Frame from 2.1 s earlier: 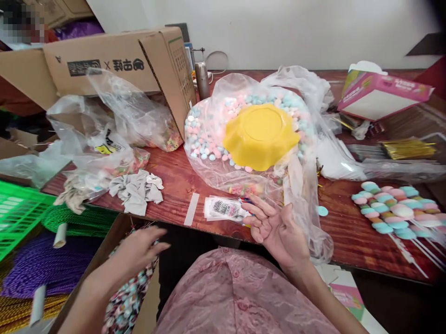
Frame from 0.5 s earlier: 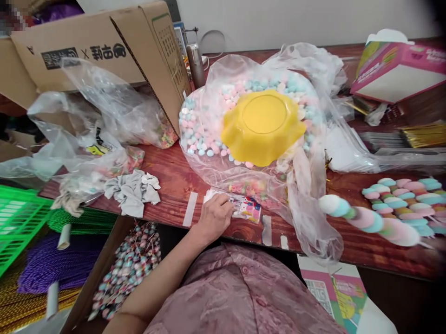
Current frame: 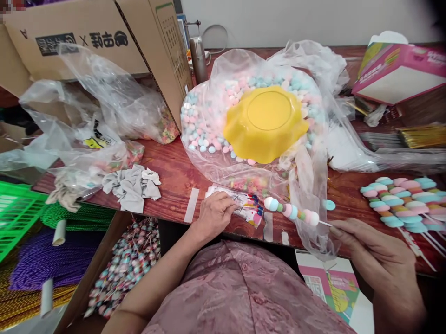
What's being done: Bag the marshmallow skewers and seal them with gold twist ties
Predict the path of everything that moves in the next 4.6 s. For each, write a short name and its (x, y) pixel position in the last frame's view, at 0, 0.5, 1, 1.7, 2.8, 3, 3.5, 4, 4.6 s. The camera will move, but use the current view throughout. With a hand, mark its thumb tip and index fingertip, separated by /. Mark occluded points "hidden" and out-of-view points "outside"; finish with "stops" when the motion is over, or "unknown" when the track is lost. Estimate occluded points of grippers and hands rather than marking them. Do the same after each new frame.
pastel marshmallow skewer: (293, 212) (281, 212) (265, 217) (255, 217) (261, 213) (260, 212) (259, 220) (259, 225) (253, 216)
clear printed candy bag: (236, 203) (238, 204) (237, 205) (236, 208) (243, 210) (246, 211) (247, 220) (250, 226) (235, 214)
left hand: (237, 204)/(236, 208) (240, 208)/(239, 210) (243, 213)/(242, 215) (233, 211)/(238, 211) (252, 216)/(251, 212) (254, 218)/(252, 214) (265, 244)/(265, 226) (263, 243)/(272, 217) (244, 232)/(236, 218)
right hand: (335, 233)/(329, 229) (322, 229)/(314, 226) (310, 231)/(295, 226) (304, 233)/(285, 224) (314, 219)/(298, 219) (313, 214)/(298, 218) (303, 215)/(289, 214) (296, 221)/(285, 223) (296, 213)/(280, 213)

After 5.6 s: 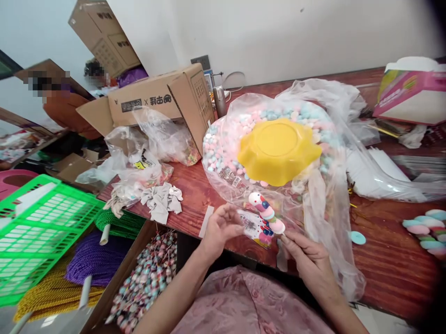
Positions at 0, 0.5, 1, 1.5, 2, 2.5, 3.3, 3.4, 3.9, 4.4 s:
pastel marshmallow skewer: (266, 212) (252, 213) (244, 219) (245, 221) (248, 224) (246, 225) (247, 222) (248, 223) (244, 225) (244, 226)
clear printed candy bag: (240, 188) (231, 199) (227, 201) (226, 207) (228, 210) stops
left hand: (241, 220)/(240, 210) (233, 184)/(235, 190) (224, 182)/(232, 194) (227, 190)/(232, 201) (227, 195)/(233, 209) (224, 193)/(235, 209) (216, 192)/(226, 205) (217, 194)/(227, 206) (229, 200)/(235, 214) (227, 200)/(234, 214)
right hand: (281, 239)/(276, 243) (268, 235)/(266, 242) (263, 243)/(256, 237) (267, 244)/(259, 237) (268, 238)/(265, 244) (273, 246)/(263, 238) (268, 242)/(264, 244) (269, 244)/(264, 242) (270, 246)/(259, 237) (266, 242)/(260, 239)

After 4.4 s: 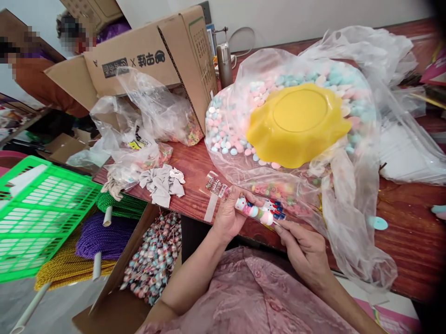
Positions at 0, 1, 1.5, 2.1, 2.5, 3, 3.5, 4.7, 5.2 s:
pastel marshmallow skewer: (254, 212) (251, 206) (241, 206) (240, 206) (250, 193) (253, 187) (265, 241) (281, 227) (300, 217)
clear printed candy bag: (235, 199) (237, 196) (228, 195) (230, 196) (245, 186) (251, 179) (265, 237) hidden (303, 214)
left hand: (237, 185)/(244, 200) (244, 193)/(257, 201) (240, 184)/(234, 194) (245, 187)/(240, 200) (273, 202)/(270, 202) (270, 201)/(280, 214) (288, 252)/(267, 270) (278, 233)/(279, 241) (292, 233)/(278, 239)
right hand: (279, 228)/(272, 225) (265, 217)/(259, 223) (265, 226)/(258, 231) (260, 226)/(258, 239) (269, 214)/(268, 228) (263, 217)/(265, 236) (279, 231)/(269, 233) (298, 241)/(287, 229) (401, 196)/(389, 197)

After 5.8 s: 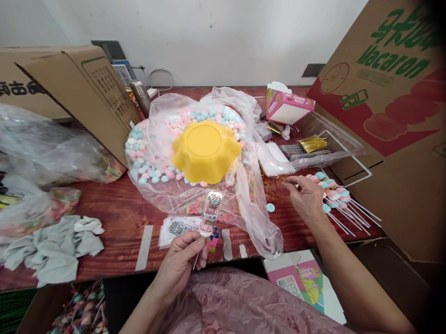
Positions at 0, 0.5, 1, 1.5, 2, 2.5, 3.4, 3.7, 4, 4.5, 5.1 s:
pastel marshmallow skewer: (209, 217) (211, 210) (204, 225) (204, 216) (205, 217) (215, 220) (206, 306) (210, 307) (183, 212) (191, 280) (183, 232)
clear printed candy bag: (210, 212) (213, 205) (207, 221) (206, 213) (208, 213) (217, 218) (207, 306) (211, 307) (203, 297) (192, 283) (183, 234)
gold twist tie: (283, 182) (227, 222) (203, 240) (192, 236) (194, 239) (193, 228) (198, 256) (195, 252) (191, 248) (185, 240) hidden
left hand: (205, 239)/(203, 246) (211, 236)/(215, 239) (192, 251)/(197, 257) (194, 236)/(196, 248) (194, 236)/(194, 250) (197, 234)/(192, 251) (194, 316)/(194, 308) (193, 301)/(180, 295) (178, 235)/(178, 247) (196, 224)/(201, 199) (186, 240)/(190, 228)
right hand: (287, 182)/(284, 183) (239, 229)/(226, 233) (198, 238)/(200, 240) (204, 240)/(190, 240) (202, 236)/(196, 219) (198, 234)/(204, 242) (205, 298)/(204, 294) (197, 294)/(206, 286) (188, 220)/(191, 225) (188, 235)/(194, 246) (190, 230)/(193, 237)

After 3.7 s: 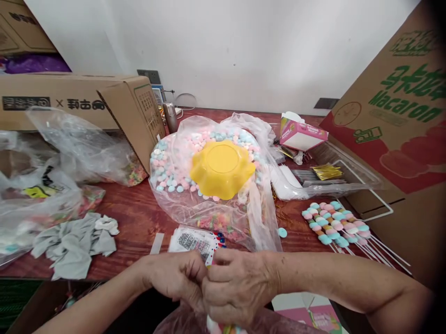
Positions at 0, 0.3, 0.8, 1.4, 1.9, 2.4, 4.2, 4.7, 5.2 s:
pastel marshmallow skewer: (222, 327) (203, 223) (204, 294) (199, 242) (197, 245) outside hidden hidden hidden
clear printed candy bag: (223, 328) (216, 315) (205, 297) (199, 245) (195, 246) outside hidden hidden hidden
gold twist tie: (208, 265) (205, 260) (200, 251) hidden hidden hidden hidden hidden hidden
pastel marshmallow skewer: hidden hidden hidden hidden hidden hidden (248, 249) (252, 255) (243, 235)
left hand: (207, 316)/(192, 308) (198, 245)/(196, 257) (212, 236)/(217, 213) (203, 251)/(204, 240) (184, 246)/(197, 236) outside (200, 243)/(198, 252) (200, 247)/(203, 250) (201, 249)/(204, 248)
right hand: (209, 310)/(218, 303) (206, 232)/(208, 237) (205, 246)/(209, 259) (207, 241)/(208, 249) (191, 260)/(192, 269) (197, 286)/(186, 278) (274, 256)/(268, 253) (277, 262)/(273, 273) (271, 239)/(267, 238)

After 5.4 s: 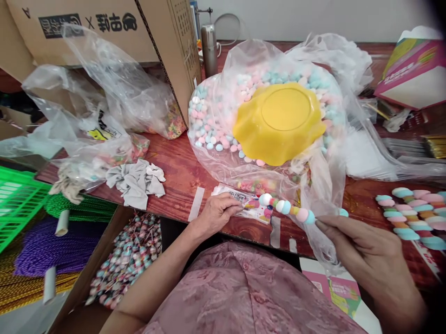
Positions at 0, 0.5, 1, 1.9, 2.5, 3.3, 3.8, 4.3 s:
pastel marshmallow skewer: (287, 208) (284, 218) (278, 221) (273, 234) (271, 223) (269, 230) (271, 231) hidden
clear printed candy bag: (244, 205) (246, 206) (242, 205) (245, 216) (249, 217) (259, 239) (263, 241) (262, 233)
left hand: (241, 208)/(243, 210) (242, 208)/(238, 212) (242, 210)/(238, 213) (249, 219)/(239, 220) (248, 220)/(245, 221) (273, 262)/(268, 236) (283, 269)/(275, 237) (275, 251)/(274, 219)
right hand: (323, 227)/(316, 222) (315, 241)/(309, 236) (309, 246)/(305, 241) (310, 250)/(299, 245) (312, 235)/(299, 232) (309, 220)/(293, 219) (306, 222)/(296, 224) unknown

